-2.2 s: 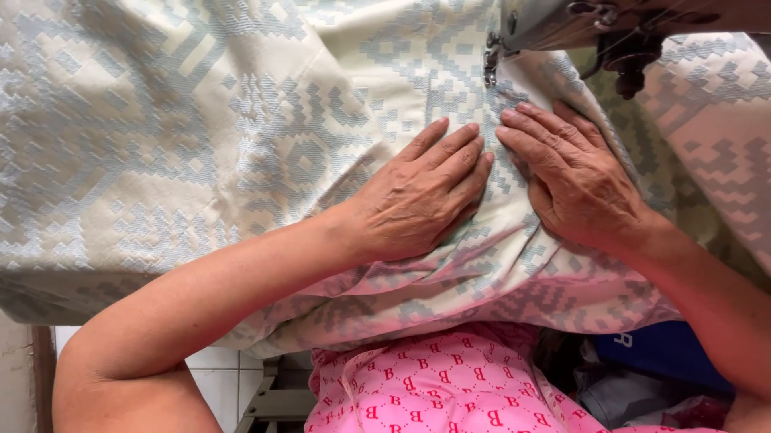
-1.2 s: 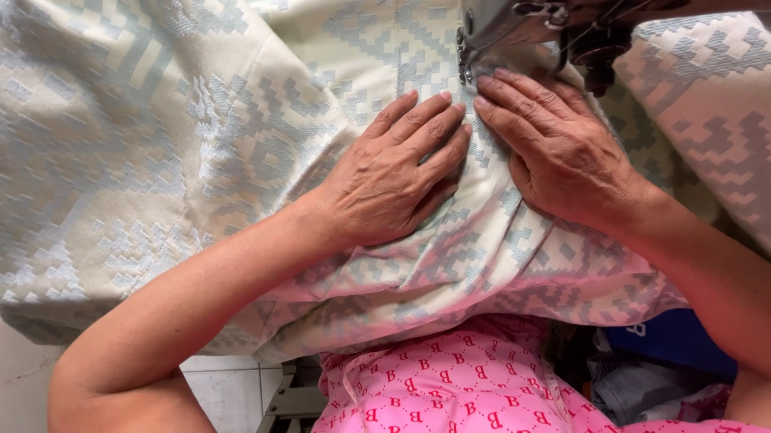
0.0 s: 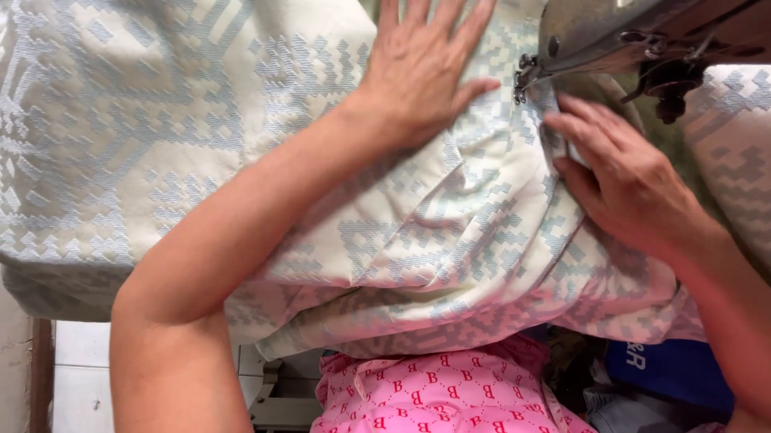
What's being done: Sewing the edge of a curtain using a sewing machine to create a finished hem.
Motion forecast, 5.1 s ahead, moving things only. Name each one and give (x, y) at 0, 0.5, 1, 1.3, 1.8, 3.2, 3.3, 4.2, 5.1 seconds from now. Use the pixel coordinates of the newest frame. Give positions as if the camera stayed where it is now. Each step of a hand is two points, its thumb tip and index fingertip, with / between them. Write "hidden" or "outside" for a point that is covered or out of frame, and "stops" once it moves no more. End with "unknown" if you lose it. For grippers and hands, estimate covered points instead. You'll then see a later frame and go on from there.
pale green patterned curtain with grommets: (385, 192) (377, 156) (305, 175) (386, 268) (412, 293) (431, 224) (434, 214) (435, 166) (405, 196)
left hand: (504, 80)/outside (488, 8)/outside (411, 146)/(404, 162) (392, 276)/(375, 196) (364, 254)/(336, 167) (557, 272)/(556, 199) (557, 267)/(555, 193) (538, 227)/(542, 181) (526, 223)/(525, 174)
right hand: (560, 159)/(549, 120) (581, 312)/(562, 279) (463, 364)/(476, 317) (462, 345)/(462, 318) outside/(729, 379) (572, 195)/(574, 174) (558, 183)/(564, 148) (548, 152)/(543, 125) (537, 148)/(533, 124)

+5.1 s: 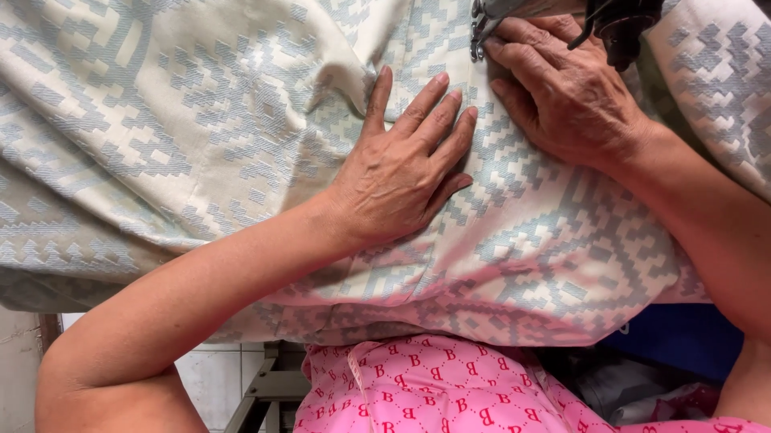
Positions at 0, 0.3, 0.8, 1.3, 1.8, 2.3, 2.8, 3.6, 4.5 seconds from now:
pale green patterned curtain with grommets: (331, 150) (338, 153) (355, 154) (357, 143) (350, 157) (344, 170) (342, 178) (324, 211) (347, 211)
left hand: (473, 177)/(474, 114) (480, 170)/(485, 123) (489, 219)/(489, 128) (486, 213)/(484, 153) (483, 209)/(478, 149) (482, 208)/(479, 148) (479, 213)/(478, 151) (454, 246)/(483, 182) (482, 246)/(491, 194)
right hand: (497, 79)/(490, 46) (505, 73)/(503, 47) (503, 158)/(489, 102) (500, 146)/(495, 108) (497, 143)/(489, 109) (502, 141)/(491, 109) (502, 150)/(495, 123) (452, 268)/(484, 201) (503, 217)/(504, 181)

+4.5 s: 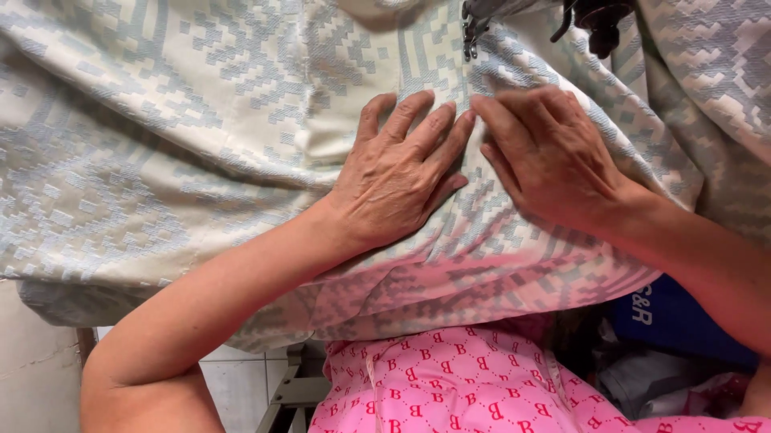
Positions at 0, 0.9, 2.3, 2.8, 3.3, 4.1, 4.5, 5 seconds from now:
pale green patterned curtain with grommets: (331, 156) (328, 135) (413, 184) (401, 228) (401, 194) (385, 172) (330, 190) (342, 179)
left hand: (468, 172)/(467, 116) (465, 163)/(464, 107) (462, 102)/(465, 35) (460, 107)/(468, 41) (452, 104)/(455, 42) (502, 325)/(491, 282) (546, 324)/(596, 318) (662, 328)/(681, 319)
right hand: (483, 142)/(478, 102) (481, 113)/(475, 55) (750, 223)/outside (748, 216)/(761, 213) (735, 50)/outside outside (731, 47)/outside outside

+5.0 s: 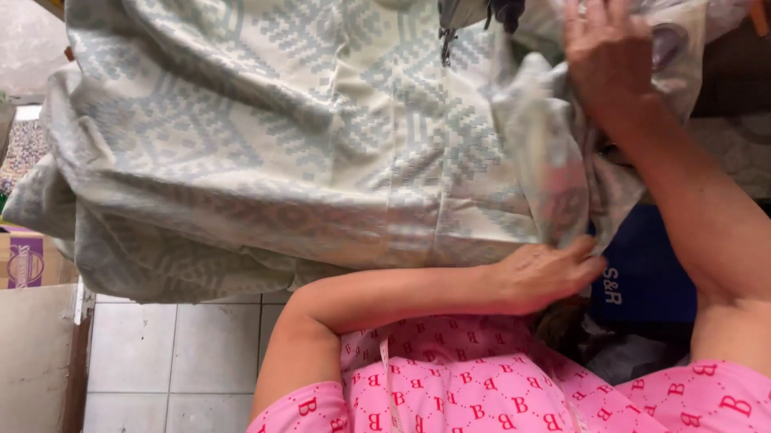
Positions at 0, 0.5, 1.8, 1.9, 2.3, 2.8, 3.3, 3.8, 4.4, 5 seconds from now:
pale green patterned curtain with grommets: (361, 150) (364, 160) (350, 138) (354, 135) (348, 126) (353, 108) (359, 99) (358, 103) (352, 99) (351, 113)
left hand: (585, 280)/(596, 271) (501, 298)/(523, 290) (411, 127)/(440, 88) (419, 132)/(432, 89) (446, 154)/(442, 100) (445, 151)/(443, 105) (442, 143)/(442, 104) (441, 144)/(441, 103) (442, 131)/(441, 88) (439, 157)/(442, 112)
right hand: (576, 19)/outside (505, 246)/(496, 210) (499, 122)/(456, 65) (458, 118)/(438, 77) (451, 130)/(456, 86) (449, 101)/(441, 75) (452, 98)/(443, 81) (454, 96)/(442, 80) (458, 77)/(449, 68) (451, 106)/(438, 89)

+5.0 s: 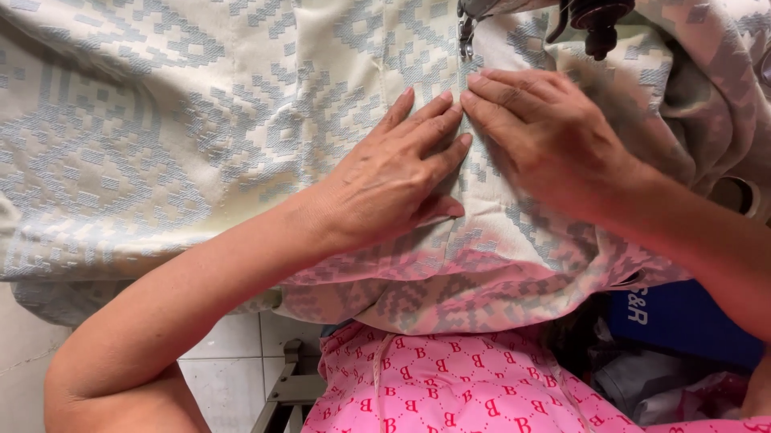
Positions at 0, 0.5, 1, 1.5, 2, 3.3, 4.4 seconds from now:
pale green patterned curtain with grommets: (331, 144) (330, 143) (333, 133) (318, 122) (296, 141) (301, 185) (336, 174)
left hand: (467, 210)/(470, 134) (462, 209)/(468, 152) (465, 190)/(474, 130) (460, 162)/(466, 100) (461, 150)/(463, 118) (461, 199)/(478, 139) (467, 217)/(453, 201)
right hand: (484, 122)/(464, 98) (475, 142)/(471, 113) (491, 121)/(478, 89) (493, 87)/(472, 62) (496, 77)/(476, 58) (601, 360)/(565, 338) (483, 133)/(440, 102)

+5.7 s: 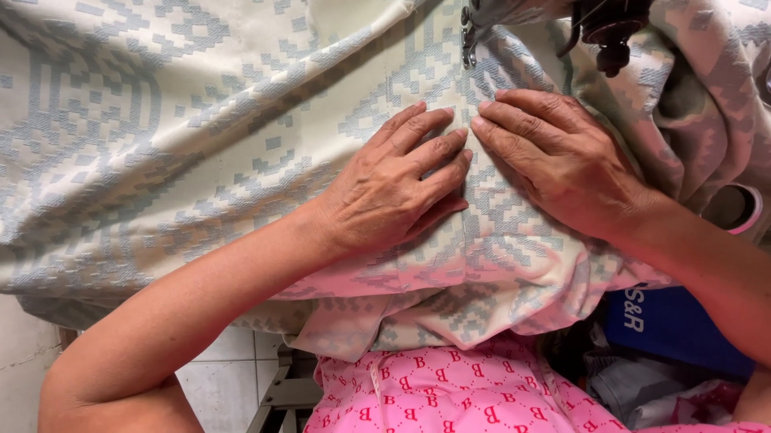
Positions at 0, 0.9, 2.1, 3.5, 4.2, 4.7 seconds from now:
pale green patterned curtain with grommets: (337, 156) (323, 182) (387, 213) (368, 294) (382, 221) (386, 239)
left hand: (474, 196)/(467, 159) (473, 189)/(469, 149) outside/(329, 426) (314, 373)/(303, 359) (178, 119)/(200, 101) (197, 110)/(207, 90)
right hand: (490, 148)/(475, 123) (492, 135)/(479, 118) (492, 133)/(490, 118) outside/(550, 427) (537, 342)/(538, 317) outside/(526, 399)

